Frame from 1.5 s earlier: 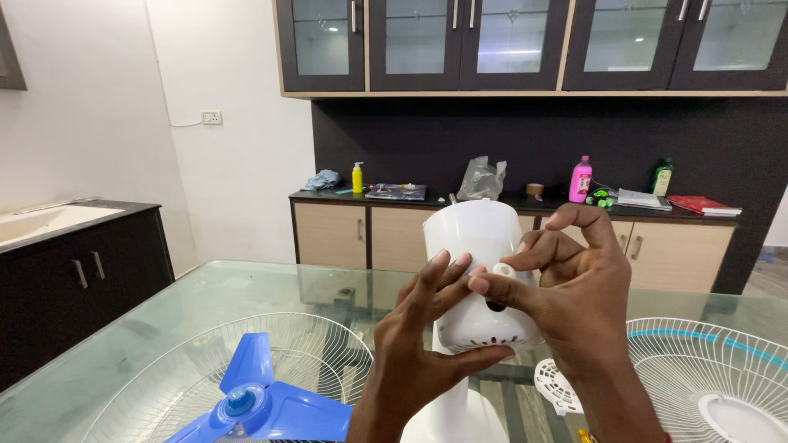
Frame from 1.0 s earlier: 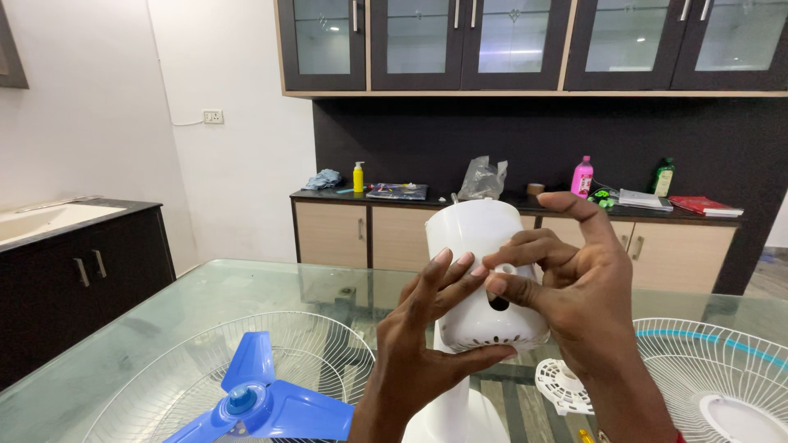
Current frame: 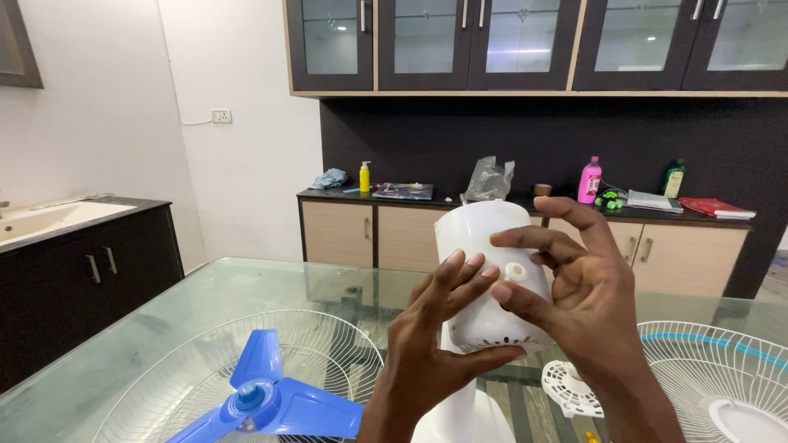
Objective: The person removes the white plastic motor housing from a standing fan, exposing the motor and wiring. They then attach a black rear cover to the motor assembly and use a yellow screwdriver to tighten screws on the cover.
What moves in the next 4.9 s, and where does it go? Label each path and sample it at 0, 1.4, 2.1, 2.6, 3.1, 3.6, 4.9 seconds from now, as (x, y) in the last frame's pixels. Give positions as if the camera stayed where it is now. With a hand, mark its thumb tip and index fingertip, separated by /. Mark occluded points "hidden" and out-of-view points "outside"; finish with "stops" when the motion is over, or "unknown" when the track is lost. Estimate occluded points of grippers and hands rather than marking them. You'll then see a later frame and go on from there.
white plastic motor housing: (494, 276) (495, 276) (497, 277) (497, 273) (503, 277) (501, 277) (503, 293)
small white oscillation knob: (515, 273) (511, 278) (523, 274) (525, 269) (559, 285) hidden hidden
left hand: (520, 355)/(454, 251) (524, 359)/(457, 254) (526, 356)/(461, 253) (527, 356)/(462, 253) (529, 361)/(469, 256) (531, 359)/(470, 256) (531, 383)/(479, 271)
right hand: (498, 286)/(538, 205) (515, 284)/(563, 194) (508, 281)/(571, 190) (496, 287)/(541, 199) (550, 246)/(602, 194) (572, 270)/(593, 259) (599, 339)/(609, 333)

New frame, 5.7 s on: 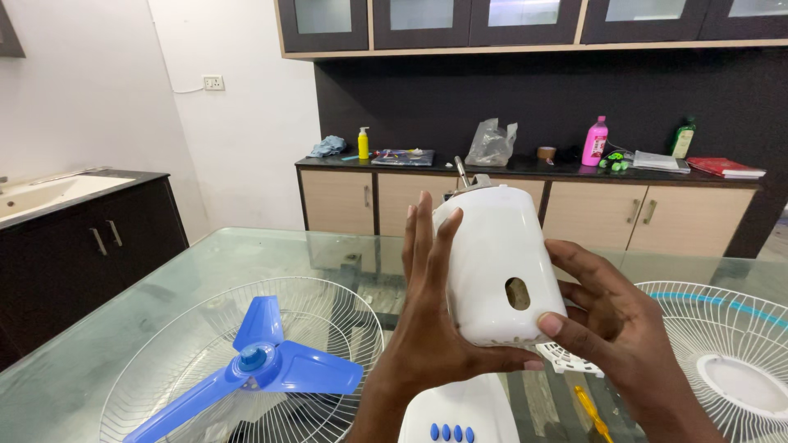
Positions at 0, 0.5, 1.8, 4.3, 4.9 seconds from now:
white plastic motor housing: (499, 266) (532, 278) (684, 345) (588, 380) (572, 387)
left hand: (535, 372)/(448, 218) (595, 413)/(483, 227) outside/(599, 299) unknown
right hand: (545, 315)/(553, 253) (592, 316)/(590, 259) (670, 369)/(698, 278) (578, 388)/(590, 333) (562, 397)/(574, 330)

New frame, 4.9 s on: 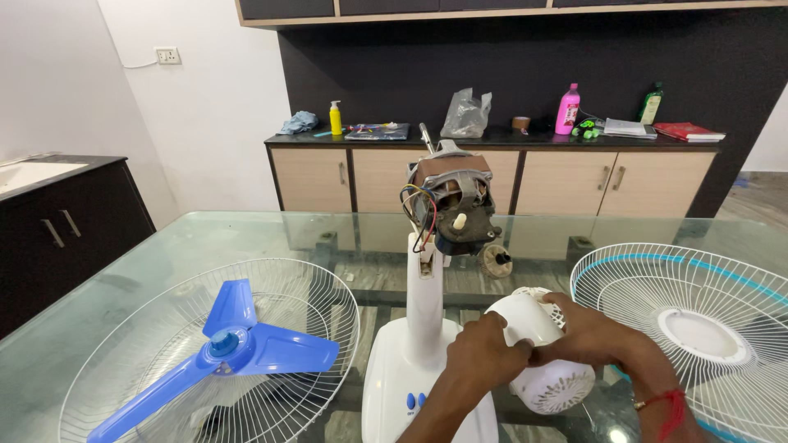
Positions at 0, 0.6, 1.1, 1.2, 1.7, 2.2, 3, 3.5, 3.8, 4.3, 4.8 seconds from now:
white plastic motor housing: (539, 352) (526, 343) (506, 317) (502, 312) (500, 296) (554, 300) (524, 222) (522, 224) (523, 233) (530, 248) (530, 248)
small white oscillation knob: hidden hidden hidden hidden hidden hidden hidden hidden hidden (490, 323) (523, 313)
left hand: (530, 347)/(497, 326) (517, 361)/(482, 321) (504, 333)/(482, 321) (502, 327)/(484, 318) (497, 318)/(485, 305) (511, 295)/(481, 283) (498, 306)/(486, 294) (492, 305)/(479, 295) (492, 305)/(479, 295) (489, 299)/(491, 286) (517, 286)/(533, 277)
right hand: (530, 363)/(542, 298) (550, 381)/(531, 298) (516, 346)/(523, 293) (514, 340)/(520, 291) (500, 326)/(518, 274) (584, 323)/(586, 273) (513, 244)/(548, 221) (515, 241)/(538, 221) (521, 248)/(540, 224) (528, 245)/(551, 234) (529, 319)/(538, 302)

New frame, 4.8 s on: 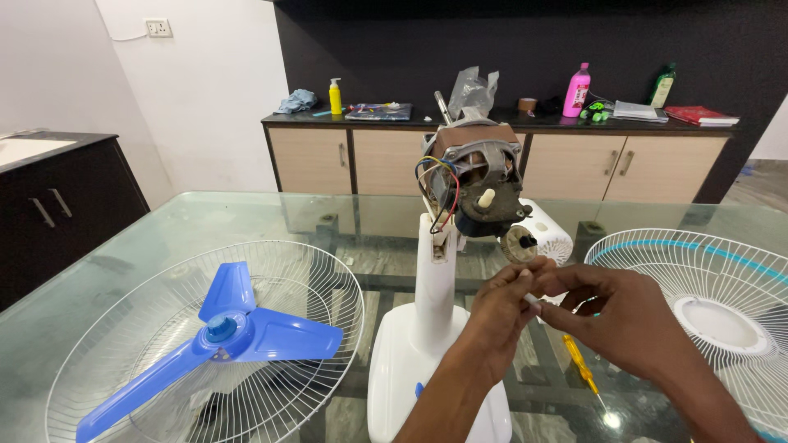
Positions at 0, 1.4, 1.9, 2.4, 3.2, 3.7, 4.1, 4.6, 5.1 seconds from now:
small white oscillation knob: (532, 300) (617, 370) (621, 377) (624, 385) stops
left hand: (526, 272)/(543, 264) (538, 300)/(527, 281) (534, 302)/(521, 280) (555, 329)/(544, 317) (410, 253)/(392, 234) (435, 267)/(428, 216) (436, 269)/(433, 235) (469, 289)/(454, 250) (463, 294)/(450, 253)
right hand: (538, 307)/(548, 290) (631, 382)/(634, 368) (635, 388)/(641, 370) (609, 339)/(632, 340) (526, 291)/(537, 245) (496, 303)/(500, 250) (536, 270)/(544, 217) (501, 239)/(556, 178) (526, 238)/(582, 181)

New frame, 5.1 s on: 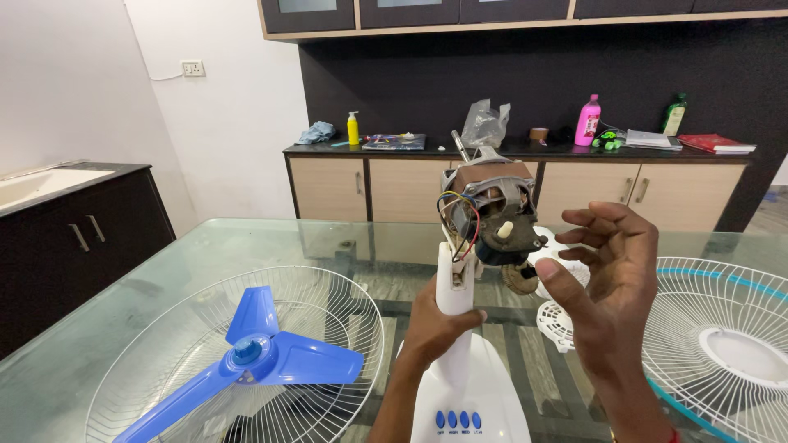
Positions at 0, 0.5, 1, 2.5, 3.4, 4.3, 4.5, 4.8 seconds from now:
white fan stand with motor: (454, 311) (449, 311) (448, 314) (459, 331) (454, 326) (462, 338) stops
left hand: (483, 319)/(469, 278) (454, 303)/(426, 239) (404, 229)/(402, 201) (451, 136)/(470, 133) (418, 188)/(433, 196) (422, 233)/(429, 237) (421, 239)/(428, 243) (421, 244)/(427, 250)
right hand: (544, 265)/(596, 211) (482, 326)/(484, 272) (422, 323)/(438, 291) (438, 337)/(448, 304) (440, 307)/(443, 323) (443, 302)/(446, 330) stops

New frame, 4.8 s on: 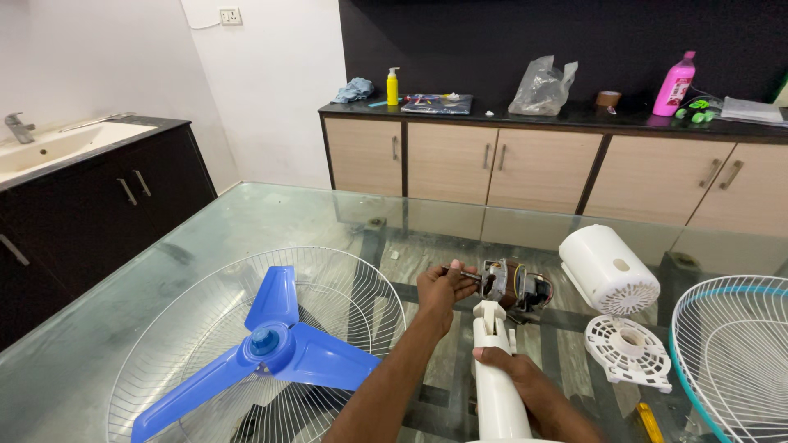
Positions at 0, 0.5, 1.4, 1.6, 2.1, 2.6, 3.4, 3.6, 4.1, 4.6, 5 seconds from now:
white fan stand with motor: (500, 393) (497, 393) (502, 395) (509, 394) (528, 417) (559, 431) (549, 420) (544, 407) (547, 387) (546, 375) (548, 380)
left hand: (457, 261)/(464, 267) (455, 267)/(462, 273) (446, 279)/(454, 287) (448, 282)/(454, 293) (466, 291)/(467, 294) outside/(551, 424) outside outside/(510, 416) (510, 433)/(512, 357) (506, 390)/(505, 329) (510, 397)/(507, 331)
right hand: (480, 352)/(480, 382) (481, 354)/(482, 378) (487, 343)/(481, 369) (505, 348)/(498, 384) (661, 339)/(643, 360) (723, 429)/(681, 389) outside/(639, 413) outside/(628, 390) (640, 422)/(643, 356) (662, 406)/(672, 399) outside

